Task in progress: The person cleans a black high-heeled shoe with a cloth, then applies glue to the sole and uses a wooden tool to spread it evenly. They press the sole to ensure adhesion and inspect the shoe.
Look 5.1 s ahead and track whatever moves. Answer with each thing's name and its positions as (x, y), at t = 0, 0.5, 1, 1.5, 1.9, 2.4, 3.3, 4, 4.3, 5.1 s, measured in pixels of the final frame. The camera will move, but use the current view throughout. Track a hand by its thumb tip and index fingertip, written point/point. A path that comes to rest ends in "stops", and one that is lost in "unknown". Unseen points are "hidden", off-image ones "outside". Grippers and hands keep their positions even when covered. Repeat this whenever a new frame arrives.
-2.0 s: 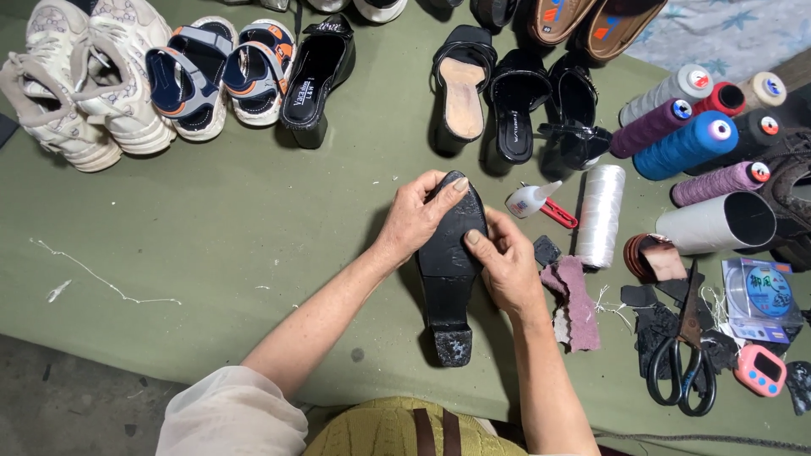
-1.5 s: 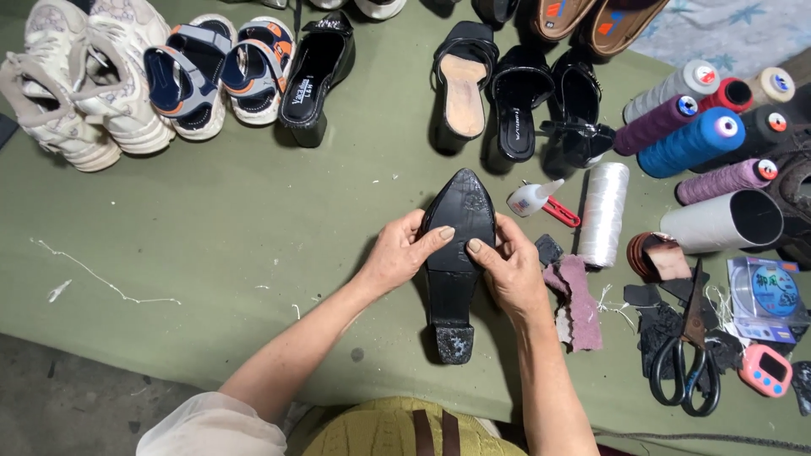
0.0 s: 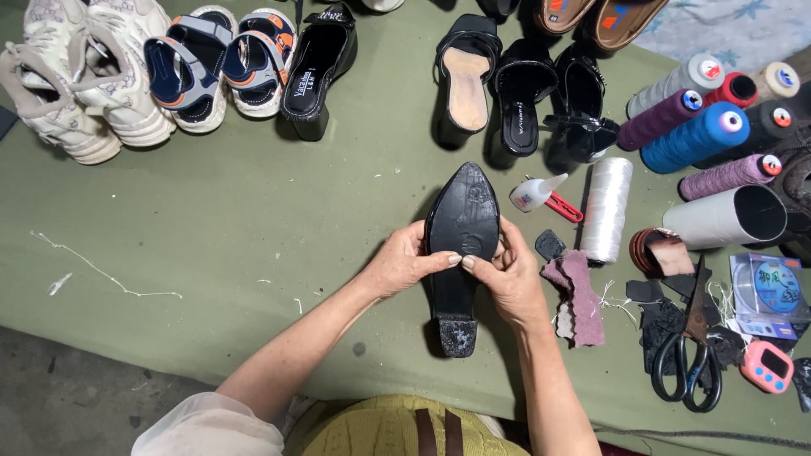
left hand: (462, 260)/(456, 239) (460, 257)/(456, 240) (456, 254)/(452, 238) (456, 257)/(456, 243) (452, 246)/(457, 240) (457, 229)/(455, 211) (477, 204)/(475, 192) (475, 195)/(471, 187) (477, 213)/(460, 189) (456, 231)/(450, 236)
right hand: (465, 259)/(487, 210) (477, 254)/(491, 212) (465, 252)/(491, 209) (477, 254)/(495, 213) (489, 239)/(492, 208) (487, 249)/(492, 220) (487, 216)/(484, 195) (475, 247)/(490, 210) (490, 234)/(503, 202) (468, 238)/(491, 202)

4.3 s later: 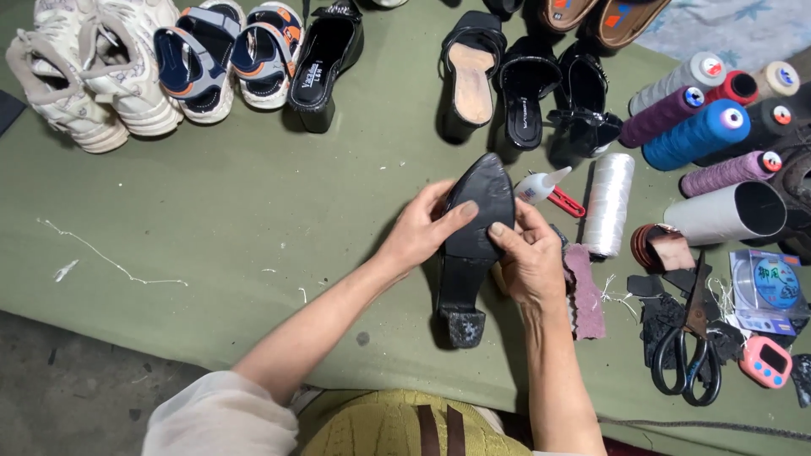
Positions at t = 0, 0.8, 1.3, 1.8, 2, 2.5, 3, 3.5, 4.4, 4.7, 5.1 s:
black pointed high-heeled mule with buckle: (471, 247) (461, 237) (454, 232) (433, 193) (432, 194) (431, 201) (468, 204) (452, 232) (444, 237) stops
left hand: (481, 202)/(462, 180) (459, 221)/(453, 226) (452, 217)/(445, 219) (434, 191)/(423, 193) (433, 194)/(421, 197) (410, 188)/(418, 182) (408, 182)/(407, 157) (459, 200)/(447, 176) (429, 207)/(432, 178) (427, 200)/(434, 175) (421, 204)/(403, 176)
right hand: (493, 225)/(505, 193) (470, 229)/(493, 194) (461, 227)/(491, 188) (438, 285)/(468, 242) (432, 274)/(467, 246) (478, 286)/(446, 261) (465, 287)/(491, 246) (427, 307)/(454, 270) (443, 229)/(473, 207) (461, 208)/(467, 205) (479, 263)/(493, 235)

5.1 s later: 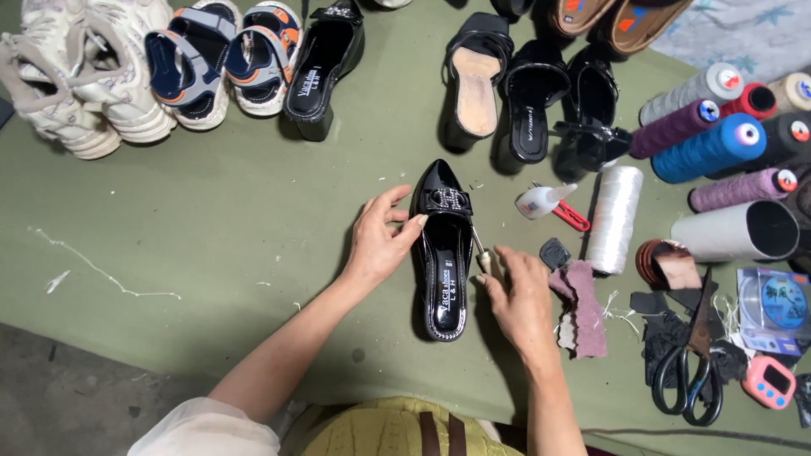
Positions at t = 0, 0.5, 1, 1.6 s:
black pointed high-heeled mule with buckle: (444, 251) (440, 249) (425, 246) (419, 256)
awl with wooden handle: (484, 260) (521, 258) (526, 277) (526, 277)
left hand: (424, 220)/(406, 189) (433, 251)/(399, 214) (403, 225)/(413, 195) (435, 251)/(436, 253)
right hand: (482, 280)/(497, 251) (485, 266)/(497, 248) (448, 289)/(454, 268) (447, 271)/(458, 235)

